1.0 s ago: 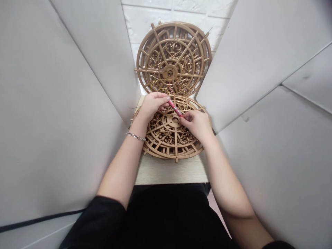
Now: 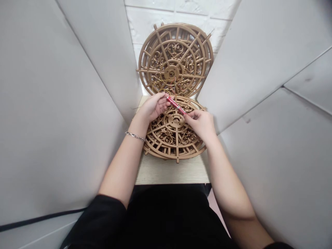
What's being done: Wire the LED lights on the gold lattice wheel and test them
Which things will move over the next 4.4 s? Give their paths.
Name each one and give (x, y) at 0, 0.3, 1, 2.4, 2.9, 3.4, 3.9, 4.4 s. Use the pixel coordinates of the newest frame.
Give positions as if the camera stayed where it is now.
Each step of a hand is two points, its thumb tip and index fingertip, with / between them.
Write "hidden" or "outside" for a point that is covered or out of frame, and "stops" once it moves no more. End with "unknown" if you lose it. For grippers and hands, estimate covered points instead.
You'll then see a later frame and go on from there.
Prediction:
left hand: (166, 93)/(168, 96) (171, 97)/(173, 96) (172, 100)/(172, 98) (171, 99)/(172, 99) (170, 101)/(170, 101) stops

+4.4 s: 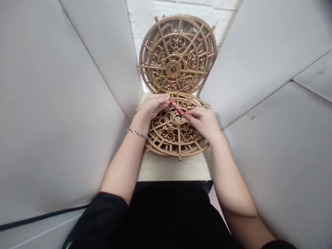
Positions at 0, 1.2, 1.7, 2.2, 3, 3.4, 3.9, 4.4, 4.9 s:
left hand: (169, 98)/(170, 96) (173, 98)/(172, 100) (173, 99)/(172, 102) (171, 98)/(171, 100) (171, 98)/(173, 99) (171, 98)/(171, 99) stops
right hand: (184, 115)/(182, 117) (189, 113)/(186, 112) (189, 114)/(186, 115) (187, 115)/(187, 115) (186, 115)/(186, 116) (190, 114)/(188, 115) (191, 114)/(190, 118) (192, 114)/(191, 118) (190, 114)/(188, 116)

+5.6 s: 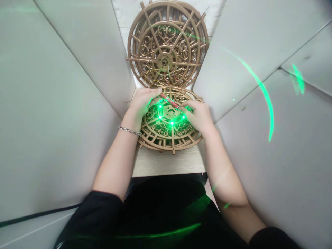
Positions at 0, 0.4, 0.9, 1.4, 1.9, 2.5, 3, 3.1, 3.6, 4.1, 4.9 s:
right hand: (180, 108)/(178, 109) (180, 109)/(176, 107) (177, 110)/(174, 109) (179, 110)/(175, 109) (181, 111)/(173, 102) (180, 112)/(172, 102) (179, 111)/(172, 103) (178, 112)/(172, 103) (177, 112)/(171, 103) (178, 111)/(172, 103) (177, 113)/(168, 108)

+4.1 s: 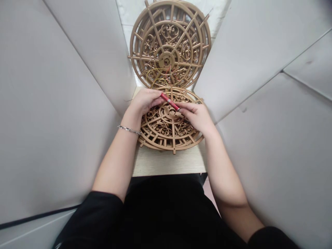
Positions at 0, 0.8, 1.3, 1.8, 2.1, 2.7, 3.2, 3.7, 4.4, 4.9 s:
right hand: (180, 111)/(174, 102) (179, 113)/(170, 108) (179, 112)/(171, 108) (178, 113)/(170, 107) (177, 113)/(171, 105) (180, 110)/(176, 104) stops

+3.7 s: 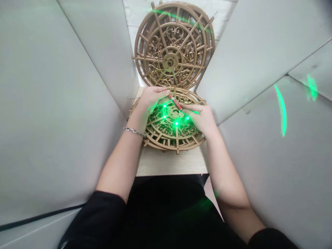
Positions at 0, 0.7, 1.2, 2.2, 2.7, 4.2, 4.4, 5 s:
right hand: (182, 111)/(179, 104) (184, 110)/(180, 104) (184, 110)/(180, 104) (188, 105)/(193, 89) (187, 105)/(190, 96) (182, 110)/(182, 108) (183, 109)/(183, 108) (183, 110)/(180, 109)

